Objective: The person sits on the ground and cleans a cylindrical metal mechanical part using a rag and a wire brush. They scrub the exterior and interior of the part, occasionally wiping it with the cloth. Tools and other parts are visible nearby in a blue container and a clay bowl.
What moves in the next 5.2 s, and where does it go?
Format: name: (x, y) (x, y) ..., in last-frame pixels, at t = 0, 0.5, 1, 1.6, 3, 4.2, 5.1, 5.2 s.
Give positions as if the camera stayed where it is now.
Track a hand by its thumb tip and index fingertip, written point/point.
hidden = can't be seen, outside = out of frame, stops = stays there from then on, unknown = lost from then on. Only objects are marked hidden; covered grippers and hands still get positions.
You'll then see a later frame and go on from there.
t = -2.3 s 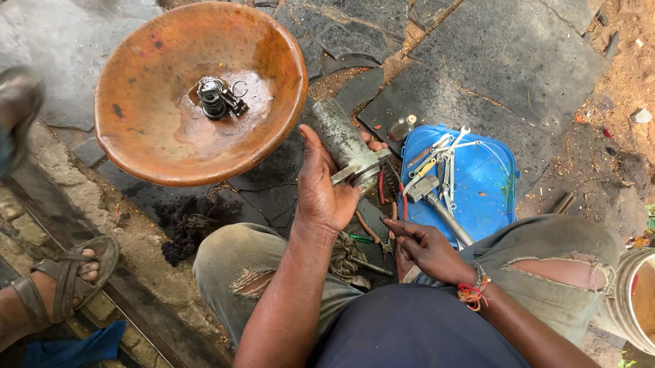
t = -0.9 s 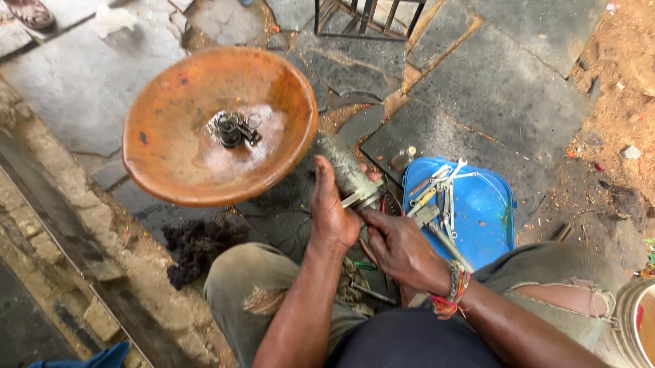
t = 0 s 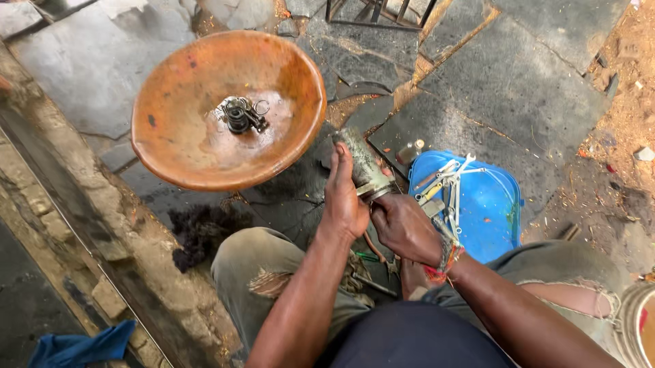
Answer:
flanged metal cylinder: (362, 164) (362, 163) (362, 167) (367, 168) (357, 147) (347, 159) (340, 162) (341, 160)
dirty grey-brown rag: (356, 274) (356, 274) (356, 274) (356, 274) (356, 274) hidden (349, 246) (351, 247)
left hand: (336, 148)/(357, 146) (342, 149)/(347, 134) (338, 148)/(358, 145) (338, 147)/(359, 142) (312, 135)/(358, 131) (318, 150)/(353, 152) (312, 149)/(345, 148) (312, 149)/(343, 146)
right hand: (377, 217)/(377, 215) (380, 227)/(371, 208) (379, 227)/(374, 205) (379, 220)/(373, 203) (411, 239)/(398, 213) (347, 231)/(341, 215) (365, 255)/(361, 257) (362, 256)/(359, 259)

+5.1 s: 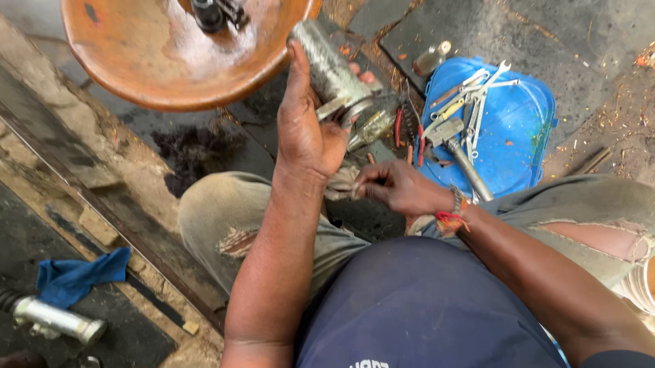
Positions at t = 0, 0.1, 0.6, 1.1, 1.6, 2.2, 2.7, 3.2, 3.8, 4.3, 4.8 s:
flanged metal cylinder: (330, 74) (331, 72) (328, 71) (344, 74) (353, 77) (345, 68) (348, 68) (352, 70) (351, 71) (360, 74) (354, 76)
dirty grey-brown rag: (344, 182) (345, 183) (378, 179) (358, 144) (356, 172) (397, 202) (397, 186) (370, 158) (374, 160) (378, 165) (396, 181)
left hand: (289, 53)/(337, 54) (289, 54)/(335, 51) (284, 52)/(335, 54) (319, 58)/(335, 47) (343, 64)/(341, 50) (297, 52)/(351, 48) (297, 54)/(353, 43) (306, 55)/(367, 57) (305, 55)/(365, 58) (315, 61)/(370, 64) (310, 60)/(366, 63)
right hand: (361, 192)/(358, 194) (357, 193)/(354, 197) (414, 167)/(404, 176) (370, 147)/(365, 139) (372, 159)/(372, 139) (406, 208)/(397, 191) (400, 206)/(409, 170) (376, 172)/(375, 124) (380, 174)/(371, 119) (382, 173)/(378, 140) (408, 178)/(397, 147)

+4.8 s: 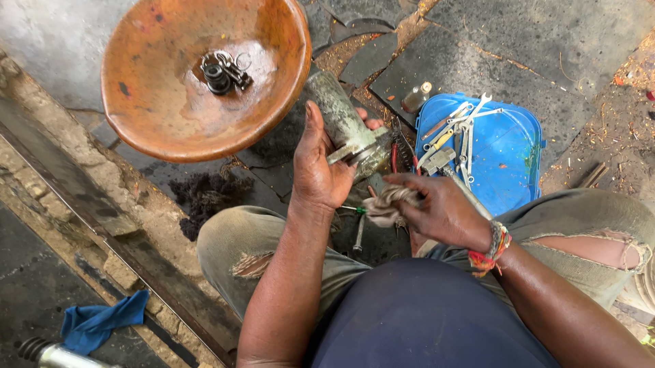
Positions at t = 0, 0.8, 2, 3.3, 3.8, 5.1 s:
flanged metal cylinder: (341, 118) (339, 120) (359, 124) (353, 121) (354, 137) (362, 140)
dirty grey-brown rag: (389, 204) hidden (441, 190) hidden hidden (444, 192)
red-handled pliers: (402, 153) (402, 153) (402, 153) (402, 153) (397, 138) (451, 144)
slim red tool handle: hidden hidden hidden (418, 171) hidden (461, 150)
green-handled screwdriver: (357, 210) hidden (438, 135) (425, 91) hidden hidden
left hand: (303, 108)/(350, 106) (309, 118)/(337, 114) (336, 116)/(355, 112) (335, 112)/(350, 113) (342, 127)/(348, 129) (352, 125)/(356, 127)
right hand: (398, 201)/(386, 174) (387, 216)/(380, 211) (435, 169)/(443, 166) (415, 187)/(421, 186) (393, 152)/(413, 149) (443, 159)/(461, 167)

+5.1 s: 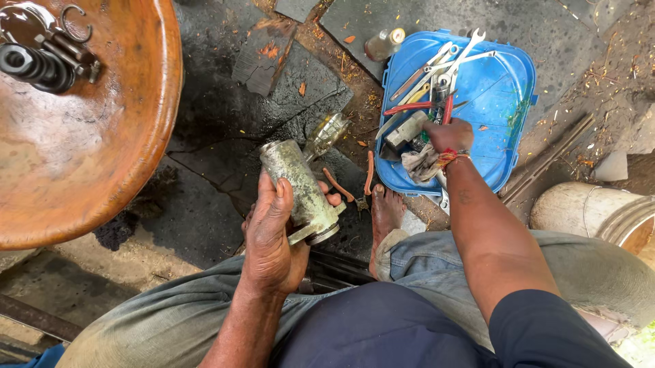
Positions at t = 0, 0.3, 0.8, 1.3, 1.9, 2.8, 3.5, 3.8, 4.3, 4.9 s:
flanged metal cylinder: (300, 190) (300, 184) (296, 188) (317, 251) (247, 216) (269, 185) stops
dirty grey-brown rag: (421, 164) (416, 161) (406, 143) (379, 219) (373, 165) (346, 128) (351, 48) (349, 45) (356, 48) (358, 63)
red-handled pliers: (435, 105) (432, 105) (421, 102) stops
slim red tool handle: (447, 109) (441, 110) (437, 94) (349, 153) (372, 148) (376, 85) outside outside outside (386, 7)
small bottle of yellowish oil: (326, 134) (326, 134) (326, 134) (326, 134) (326, 134) hidden (355, 15) (354, 10) (359, 8) (351, 19)
left hand: (279, 180)/(294, 153) (283, 172)/(295, 152) (325, 196)/(293, 153) (334, 289)/(333, 210) (255, 228)/(246, 174) (277, 190)/(272, 152) stops
right hand: (424, 122)/(444, 130) (417, 123)/(438, 130) (411, 117)/(413, 113) (353, 188)/(349, 170) (371, 162)/(380, 156) (352, 105)/(359, 87) (356, 6)/outside (357, 5)/outside (363, 2)/outside (367, 23)/(375, 20)

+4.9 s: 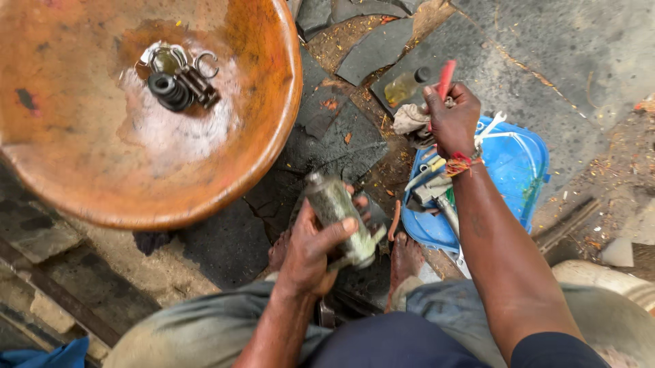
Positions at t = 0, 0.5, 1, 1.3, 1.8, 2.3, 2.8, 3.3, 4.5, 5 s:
flanged metal cylinder: (341, 219) (345, 253) (355, 290) (356, 272) (368, 234) (364, 244) (357, 276) (362, 268) (378, 298) (391, 299)
dirty grey-brown rag: (411, 121) (446, 216) (630, 234) (502, 200) (451, 207) (551, 179) outside outside (441, 309) (425, 284)
red-handled pliers: (463, 164) (463, 164) (463, 164) (463, 164) (471, 155) (616, 147) outside outside (361, 310) (347, 292)
slim red tool handle: (445, 81) (481, 151) outside (528, 181) (473, 170) (609, 126) (538, 349) outside (488, 261) (430, 255)
left hand: (351, 224)/(344, 187) (349, 266)/(348, 208) (363, 310)/(357, 238) (365, 281)/(358, 229) (377, 232)/(366, 203) (364, 246)/(363, 204) (301, 251)/(359, 233) (345, 260)/(360, 212) (391, 295)/(385, 241) (399, 299)/(403, 267)
right hand: (427, 91)/(433, 89) (474, 175)/(470, 161) outside (512, 183)/(517, 195) (459, 169)/(459, 175) (570, 143)/(571, 152) (484, 337)/(488, 339) (457, 367)/outside (472, 285)/(471, 282) (428, 271)/(421, 248)

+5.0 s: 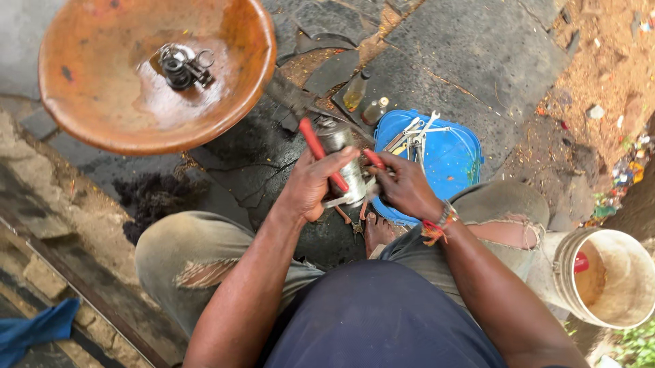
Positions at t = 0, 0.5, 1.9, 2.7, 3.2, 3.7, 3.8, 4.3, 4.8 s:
flanged metal cylinder: (343, 162) (350, 171) (373, 203) (382, 233) (367, 207) (351, 191) (353, 191) (350, 182) (326, 168)
dirty grey-brown rag: (375, 184) (385, 175) hidden (424, 203) (412, 202) (422, 223) (417, 229) (422, 219) (432, 164)
red-handled pliers: (309, 128) (324, 124) (374, 159) (426, 183) (442, 206) (441, 214) (437, 215) (442, 190) (444, 138)
slim red tool handle: (374, 159) (389, 167) hidden hidden hidden hidden hidden hidden hidden
left hand: (346, 151)/(349, 142) (356, 168)/(359, 154) (385, 217)/(393, 185) (391, 213)/(406, 204) (376, 187)/(386, 188) (355, 164)/(369, 169) (356, 164)/(369, 169) (351, 159)/(357, 161) (318, 143)/(324, 150)
right hand: (374, 169)/(368, 158) (383, 178)/(384, 160) (379, 158)/(383, 161) (435, 149)/(424, 147) (465, 163)/(446, 177) (468, 179)/(453, 194) (458, 183)/(445, 198) (462, 159)/(451, 177) (458, 113)/(457, 127)

